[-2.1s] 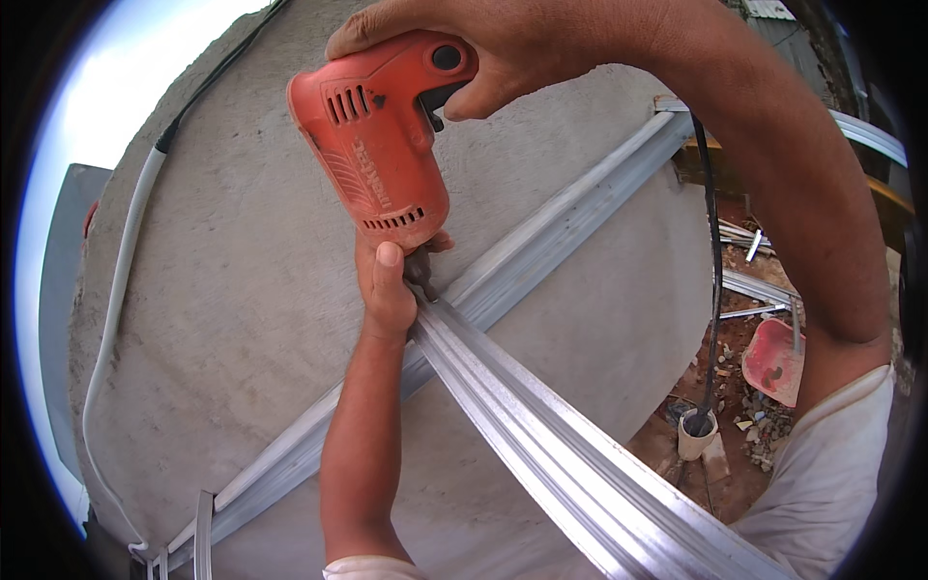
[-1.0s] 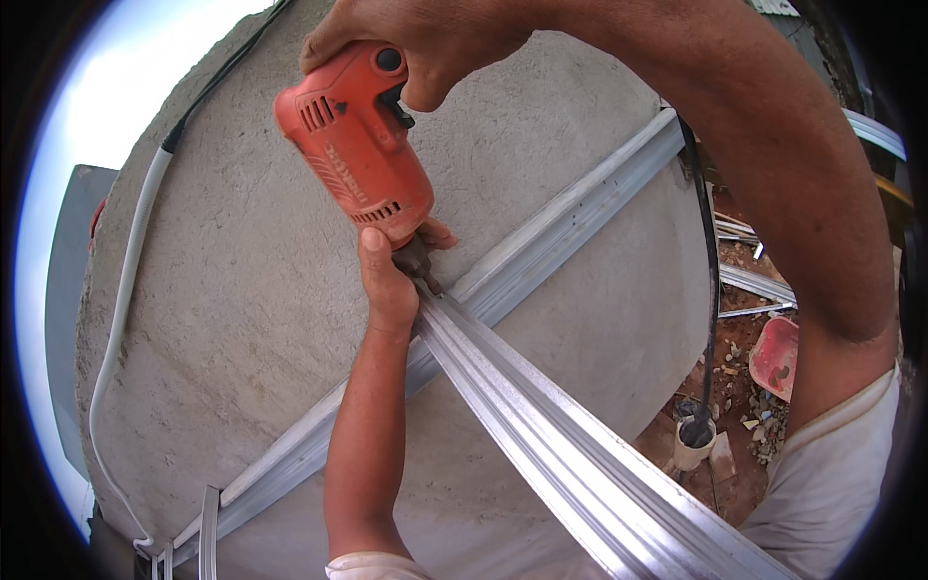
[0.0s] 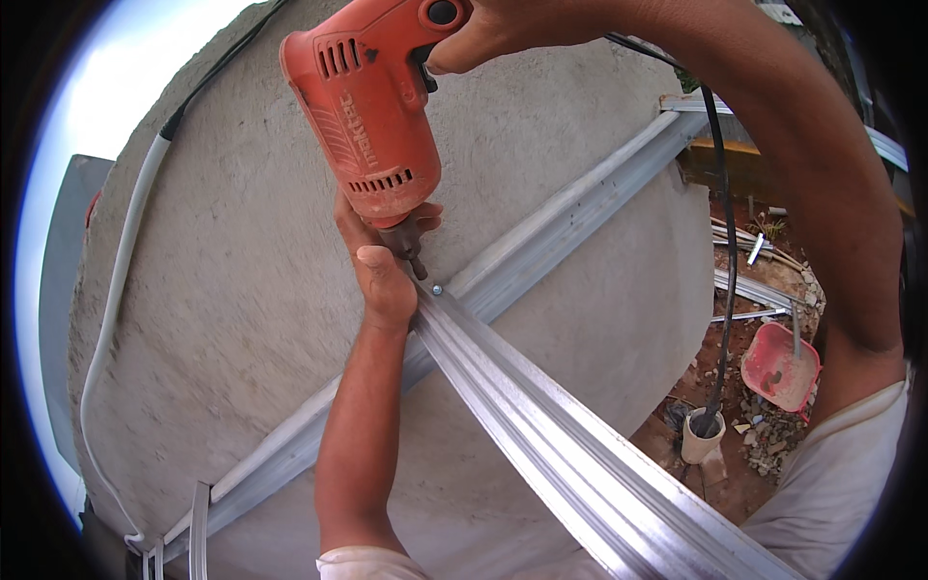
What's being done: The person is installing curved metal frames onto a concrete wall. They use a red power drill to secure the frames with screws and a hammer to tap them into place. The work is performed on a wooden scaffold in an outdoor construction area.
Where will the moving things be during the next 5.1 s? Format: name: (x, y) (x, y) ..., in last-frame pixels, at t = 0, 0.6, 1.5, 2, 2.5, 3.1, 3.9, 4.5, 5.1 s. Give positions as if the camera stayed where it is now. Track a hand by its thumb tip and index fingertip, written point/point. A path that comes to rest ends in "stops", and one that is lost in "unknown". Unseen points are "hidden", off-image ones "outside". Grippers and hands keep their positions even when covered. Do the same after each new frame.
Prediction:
red power drill: (368, 113) (733, 156) (808, 437) (794, 443) (784, 448) (754, 490) (734, 480) (775, 296) (790, 316)
left hand: (365, 252)/(376, 176) (440, 231)/(425, 236) (431, 260)/(429, 258) (419, 254)/(419, 254) (428, 258)/(416, 252) (417, 258)/(413, 257) (426, 253)/(423, 249) (424, 253)/(427, 249) (423, 263)/(423, 259)
right hand: (467, 52)/(450, 5) (765, 206)/(754, 213) (811, 438)/(797, 440) (797, 453)/(784, 452) (783, 467)/(773, 463) (761, 477)/(758, 471) (748, 456)/(745, 456) (768, 400)/(766, 396) (774, 402)/(771, 402)

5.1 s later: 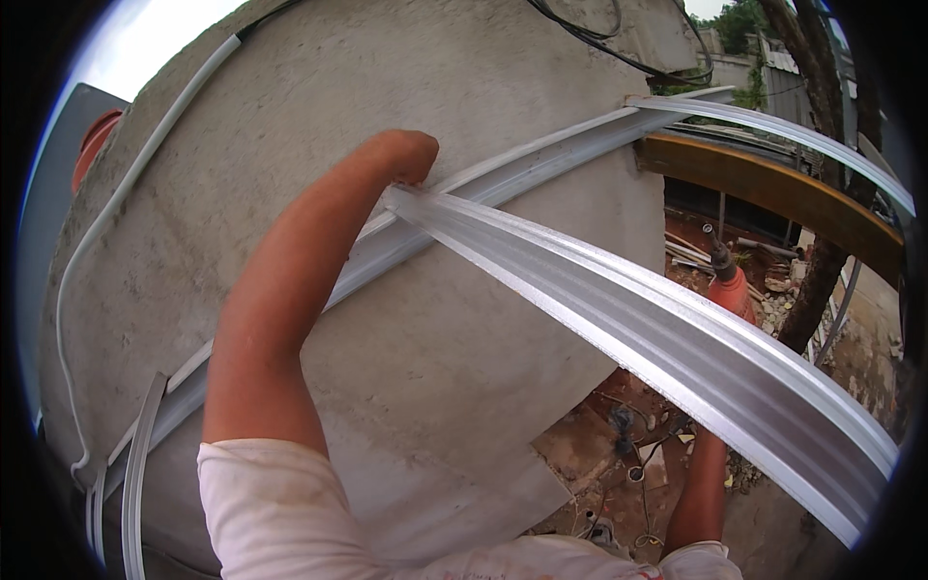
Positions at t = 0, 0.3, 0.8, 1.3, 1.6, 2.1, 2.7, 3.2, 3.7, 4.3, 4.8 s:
red power drill: (729, 294) (730, 287) (693, 384) (503, 438) (420, 483) (350, 522) (342, 546) (350, 561) (362, 553) (377, 558) (383, 544)
left hand: (406, 183)/(406, 181) (417, 178)/(415, 176) (385, 223)/(392, 222) (469, 466)/(466, 449) (407, 490)/(404, 469) (324, 534)/(333, 510) (318, 551)/(329, 537) (321, 563)/(354, 557) (357, 528)/(396, 527) (369, 512)/(404, 506) (388, 490)/(418, 484)
right hand: (713, 372)/(710, 373) (715, 370)/(710, 372) (697, 375)/(693, 376) (515, 475)/(521, 463) (442, 510)/(454, 495) (301, 297)/(318, 243) (271, 239)/(292, 196) (274, 222)/(296, 179) (272, 218)/(298, 175) (282, 224)/(303, 180) (287, 231)/(306, 191)

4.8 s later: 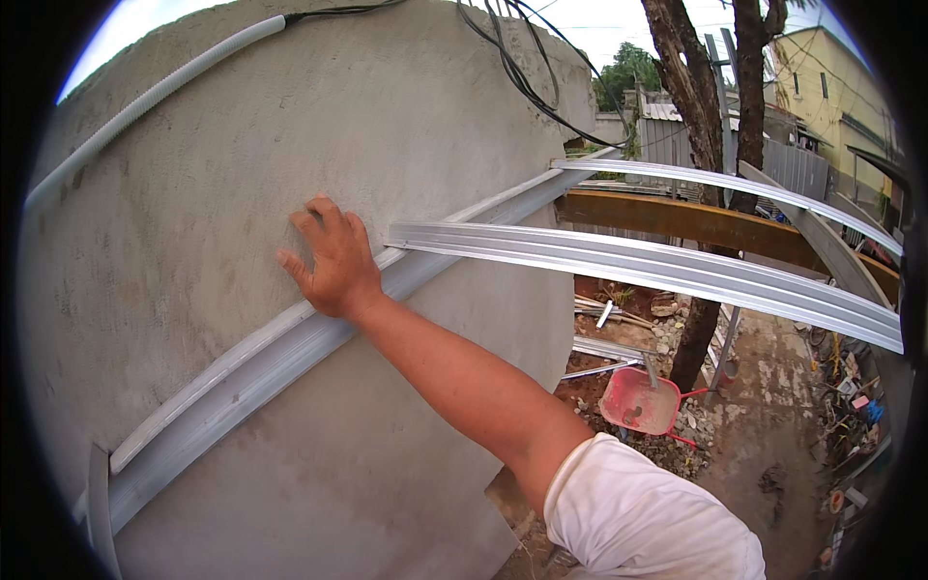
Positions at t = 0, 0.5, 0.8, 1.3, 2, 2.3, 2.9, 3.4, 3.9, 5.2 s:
red power drill: outside outside outside outside outside outside (480, 575) outside outside outside
left hand: (399, 556)/(418, 544) (398, 567)/(412, 552) outside/(401, 576) outside outside outside outside outside outside/(461, 575) outside
right hand: (280, 258)/(298, 217) (279, 260)/(294, 219) (308, 357)/(315, 297) outside outside outside outside/(498, 574) outside (532, 567)/outside outside

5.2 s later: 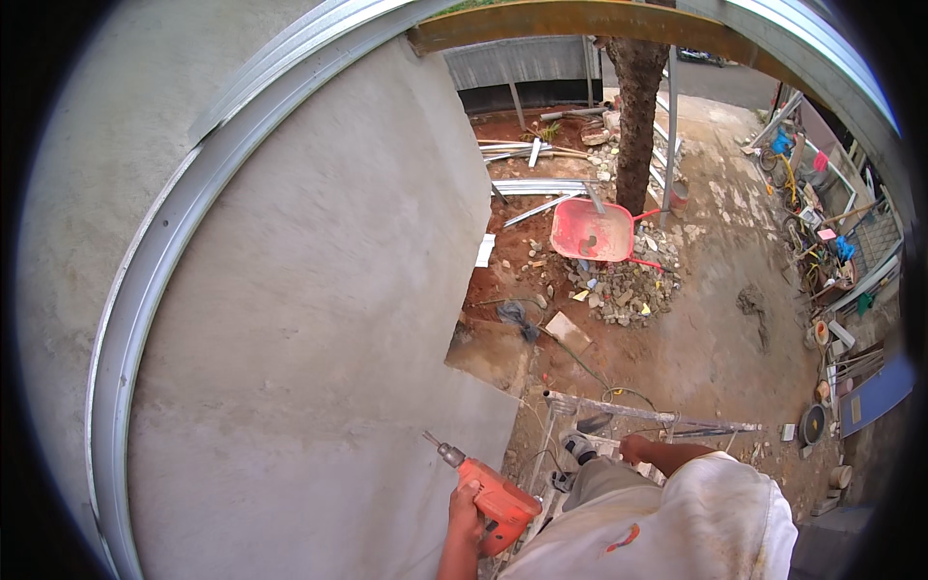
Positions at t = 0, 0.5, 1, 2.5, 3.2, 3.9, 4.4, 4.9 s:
red power drill: (496, 497) (487, 495) (494, 457) (699, 242) (700, 221) outside outside outside
left hand: (472, 482)/(480, 472) (463, 478)/(470, 468) (468, 444)/(472, 430) unknown
right hand: (620, 462)/(620, 459) (638, 480)/(632, 482) (622, 461)/(628, 455) (681, 317)/(683, 309) (684, 300)/(695, 277) (574, 34)/(580, 12) (546, 7)/outside outside

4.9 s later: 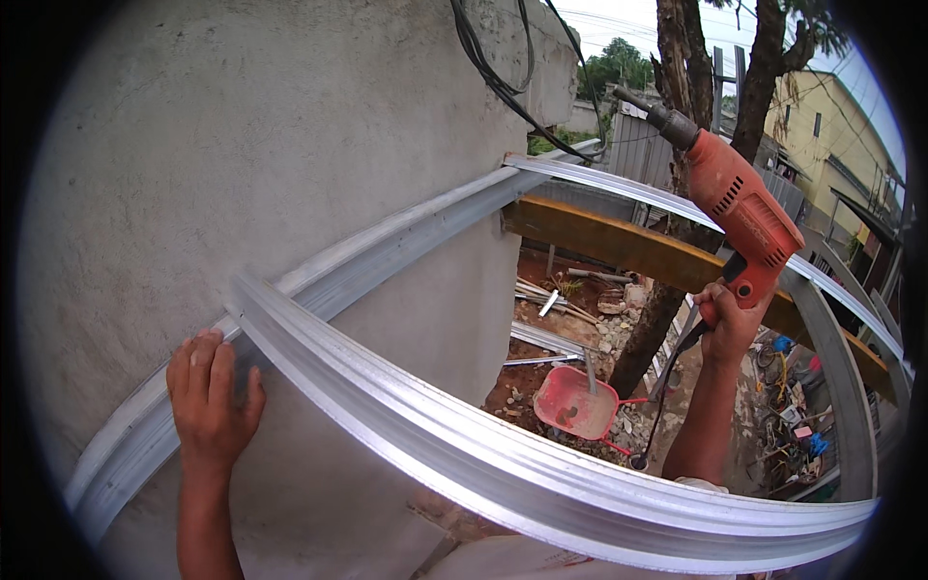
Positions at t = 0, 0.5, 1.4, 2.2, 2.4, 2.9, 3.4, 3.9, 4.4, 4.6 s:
red power drill: (738, 206) (634, 94) (550, 98) (519, 92) (523, 90) (525, 91) (533, 87) (552, 93) (642, 122) (647, 122)
left hand: (242, 374)/(225, 345) (233, 370)/(225, 347) (235, 376)/(228, 356) (229, 372)/(220, 352) (229, 367)/(221, 352) (230, 371)/(224, 357) (234, 368)/(224, 354) (237, 365)/(226, 348) (240, 356)/(227, 338) (238, 353)/(224, 334)
right hand: (720, 285)/(756, 255) (667, 130)/(675, 92) (586, 98)/(570, 64) (545, 91)/(539, 66) (552, 87)/(543, 63) (551, 85)/(548, 67) (564, 86)/(561, 68) (580, 87)/(588, 67) (654, 173)/(670, 158) (667, 169)/(681, 150)

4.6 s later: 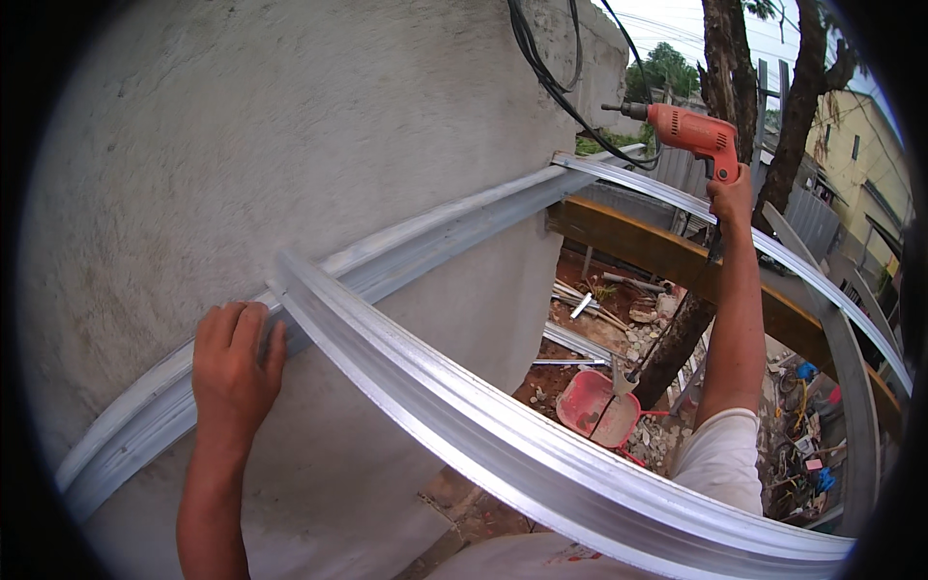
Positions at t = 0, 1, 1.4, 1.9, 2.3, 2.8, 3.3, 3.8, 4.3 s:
red power drill: (695, 133) (631, 122) (641, 131) (642, 127) (641, 129) (624, 108) (619, 108) (616, 101) (650, 145)
right hand: (711, 182)/(726, 164) (660, 131)/(669, 115) (668, 144)/(680, 134) (673, 141)/(681, 127) (666, 141)/(677, 130) (666, 120)/(664, 108) (645, 114)/(658, 96) (641, 109)/(653, 91) (669, 162)/(685, 158)

